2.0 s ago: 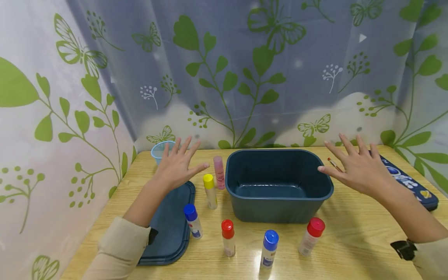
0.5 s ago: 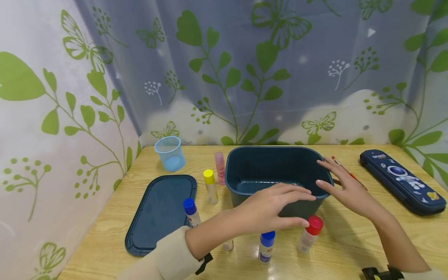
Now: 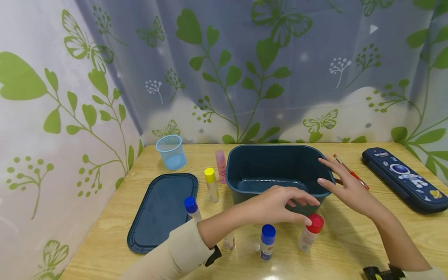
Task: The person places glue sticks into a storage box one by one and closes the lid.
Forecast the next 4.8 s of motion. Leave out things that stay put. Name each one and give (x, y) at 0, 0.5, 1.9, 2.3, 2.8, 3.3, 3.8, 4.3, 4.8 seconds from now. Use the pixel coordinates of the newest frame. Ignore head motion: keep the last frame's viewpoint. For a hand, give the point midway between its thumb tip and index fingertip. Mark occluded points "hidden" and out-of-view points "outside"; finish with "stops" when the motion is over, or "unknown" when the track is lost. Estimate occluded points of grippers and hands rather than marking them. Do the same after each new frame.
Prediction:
wide glue bottle with crimson cap: (310, 233) (310, 233) (312, 226) (313, 217) (308, 195) (307, 162) (308, 159) (304, 171) (303, 184)
left hand: (309, 210) (315, 216) (314, 210) (314, 200) (310, 176) (308, 141) (308, 138) (304, 154) (304, 170)

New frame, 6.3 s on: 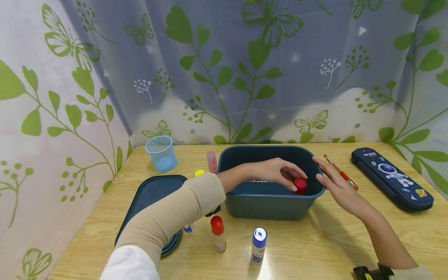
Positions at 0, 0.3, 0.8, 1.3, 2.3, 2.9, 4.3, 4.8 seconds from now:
glue bottle with blue cap: (258, 245) (258, 245) (258, 245) (258, 245) (261, 242) (265, 219) (282, 155) (285, 158)
left hand: (297, 182) (296, 171) (284, 195) (261, 226) (262, 227) (267, 199) (283, 133) (288, 139)

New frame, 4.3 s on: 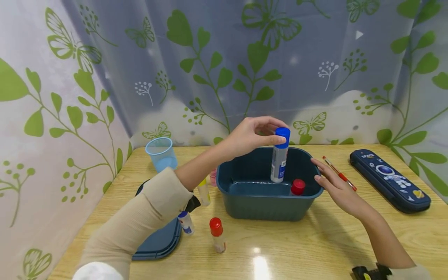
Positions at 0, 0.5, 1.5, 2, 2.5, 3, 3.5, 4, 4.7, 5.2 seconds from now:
glue bottle with blue cap: (280, 156) (284, 159) (286, 166) (289, 171) (289, 174) stops
left hand: (281, 134) (286, 140) (289, 152) (292, 157) (292, 161) (291, 163) (291, 162) (291, 159) (285, 157) (269, 143)

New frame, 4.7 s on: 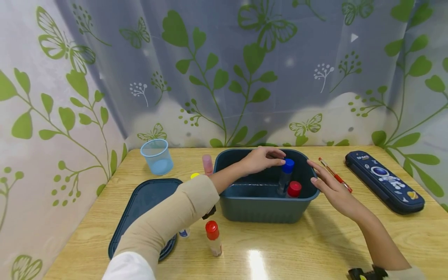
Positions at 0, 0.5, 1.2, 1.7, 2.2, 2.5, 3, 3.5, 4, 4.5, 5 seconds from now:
slim glue bottle with red cap: (214, 239) (214, 239) (214, 239) (214, 239) (215, 238) (215, 239) (221, 238) (229, 215) (238, 199) (246, 185) (257, 169)
left hand: (282, 159) (265, 145) (226, 196) (215, 217) (216, 222) (216, 222) (221, 218) (230, 195) (241, 177) (248, 162) (259, 147)

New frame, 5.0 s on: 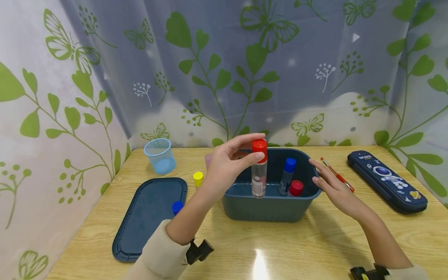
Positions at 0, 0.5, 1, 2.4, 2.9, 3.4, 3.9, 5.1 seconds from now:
slim glue bottle with red cap: (259, 168) (272, 157) (275, 158) (279, 173) (280, 179) (278, 182) stops
left hand: (260, 146) (274, 135) (278, 137) (281, 158) (283, 166) (281, 172) (282, 172) (258, 155)

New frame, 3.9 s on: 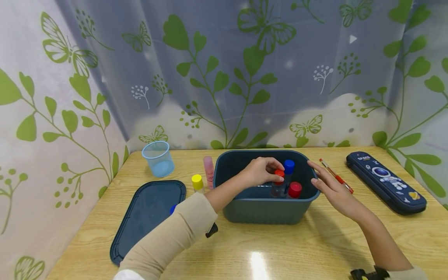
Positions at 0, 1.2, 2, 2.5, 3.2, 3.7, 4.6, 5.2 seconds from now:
glue bottle with blue cap: (173, 209) (173, 209) (173, 209) (178, 222) (181, 217) (183, 195) (207, 146) (225, 146)
left hand: (281, 174) (256, 157) (179, 198) (181, 206) (182, 199) (186, 177) (205, 128) (224, 128)

